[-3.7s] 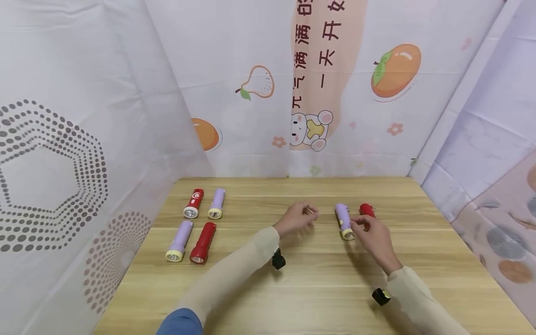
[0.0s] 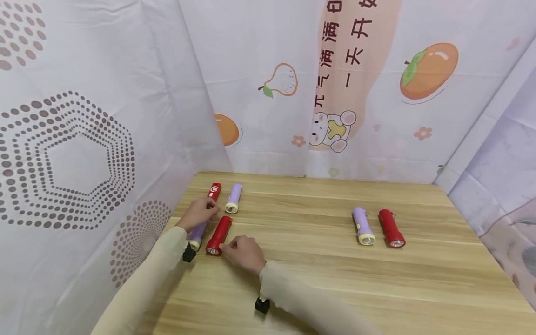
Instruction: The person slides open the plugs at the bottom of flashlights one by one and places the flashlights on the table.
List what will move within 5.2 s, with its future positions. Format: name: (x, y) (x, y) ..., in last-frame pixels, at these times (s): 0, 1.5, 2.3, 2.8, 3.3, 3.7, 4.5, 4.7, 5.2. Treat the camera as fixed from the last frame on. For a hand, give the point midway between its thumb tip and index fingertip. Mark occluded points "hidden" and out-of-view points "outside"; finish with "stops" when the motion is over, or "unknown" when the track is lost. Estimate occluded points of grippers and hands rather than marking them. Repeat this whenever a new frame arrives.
red flashlight: (219, 235) (221, 233) (222, 233) (225, 232) (236, 231) (248, 231) (276, 236) (281, 237) (297, 243)
left hand: (215, 210) (224, 221) (224, 218) (224, 215) (235, 215) (245, 215) (273, 217) (278, 219) (292, 225)
right hand: (221, 253) (212, 252) (215, 250) (219, 246) (233, 247) (246, 248) (275, 252) (281, 254) (299, 259)

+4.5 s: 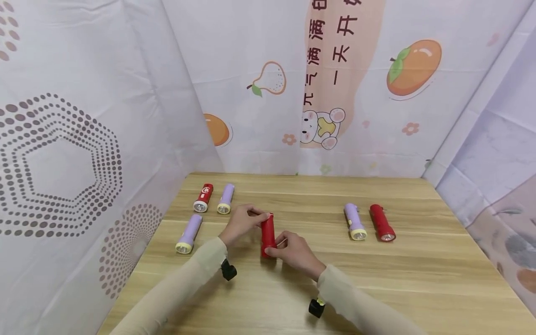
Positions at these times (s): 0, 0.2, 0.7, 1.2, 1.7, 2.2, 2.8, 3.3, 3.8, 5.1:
red flashlight: (268, 235) (273, 236) (289, 241) (291, 243) (291, 241) (294, 243) (294, 247) (294, 251) stops
left hand: (265, 216) (270, 218) (284, 224) (286, 225) (288, 223) (291, 226) (294, 234) (297, 241) (296, 244) (295, 238)
right hand: (268, 252) (274, 253) (291, 258) stops

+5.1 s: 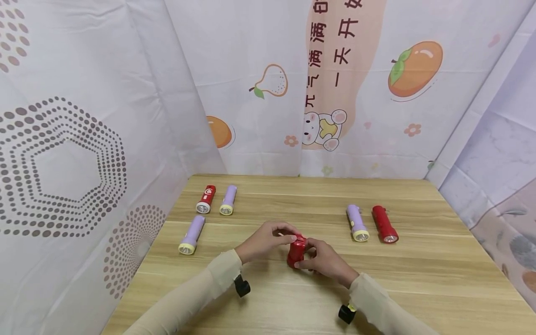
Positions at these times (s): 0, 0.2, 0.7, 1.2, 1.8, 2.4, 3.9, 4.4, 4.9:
red flashlight: (296, 252) (297, 252) (296, 252) (296, 252) (296, 252) (296, 252) (296, 253) (296, 248) (304, 236)
left hand: (297, 239) (297, 238) (297, 239) (298, 239) (299, 239) (299, 240) (297, 246) (297, 236) (302, 219)
right hand: (295, 260) (294, 260) (295, 260) (294, 259) (294, 258) (293, 258) (293, 258) (295, 259) (305, 251)

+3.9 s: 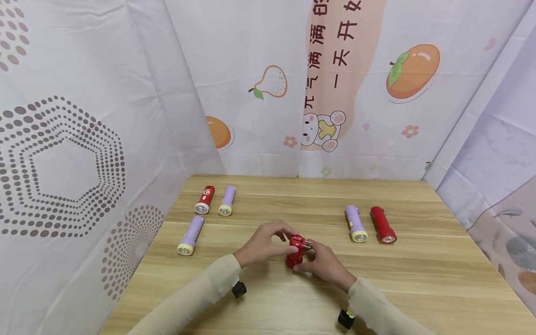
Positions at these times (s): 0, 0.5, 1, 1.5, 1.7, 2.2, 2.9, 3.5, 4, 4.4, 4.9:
red flashlight: (295, 253) (295, 248) (304, 236) (316, 230) (320, 226) (324, 223) stops
left hand: (297, 246) (296, 236) (301, 219) (316, 211) (319, 209) (323, 205) (325, 202) (323, 204) stops
right hand: (292, 258) (295, 259) (304, 251) (318, 243) (321, 241) (325, 235) (328, 230) stops

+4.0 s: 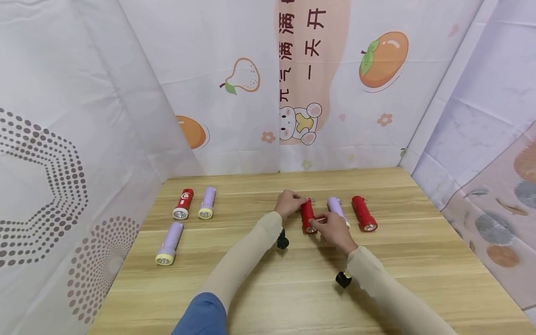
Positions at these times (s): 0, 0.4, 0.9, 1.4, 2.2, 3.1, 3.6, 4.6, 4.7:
left hand: (305, 201) (305, 202) (304, 202) (296, 205) (282, 222) (266, 232) (249, 220) (203, 189) (200, 188)
right hand: (311, 221) (311, 221) (312, 221) (315, 220) (311, 231) (297, 243) (277, 236) (238, 227) (233, 226)

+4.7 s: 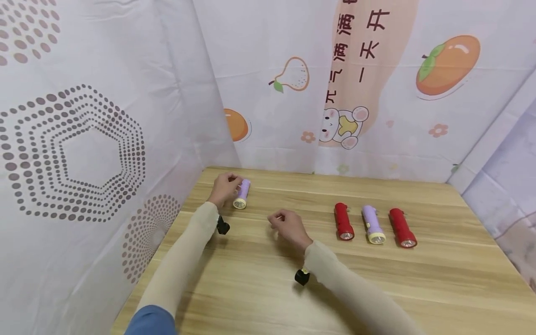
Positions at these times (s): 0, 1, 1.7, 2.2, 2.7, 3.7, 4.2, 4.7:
purple flashlight with yellow rim: (243, 194) (243, 194) (243, 194) (243, 192) (242, 193) (241, 194) (247, 196) (257, 203)
left hand: (239, 179) (235, 181) (237, 183) (235, 186) (240, 179) (239, 179) (245, 181) (254, 187)
right hand: (267, 220) (247, 208) (241, 207) (238, 205) (237, 206) (238, 204) (243, 206) (255, 214)

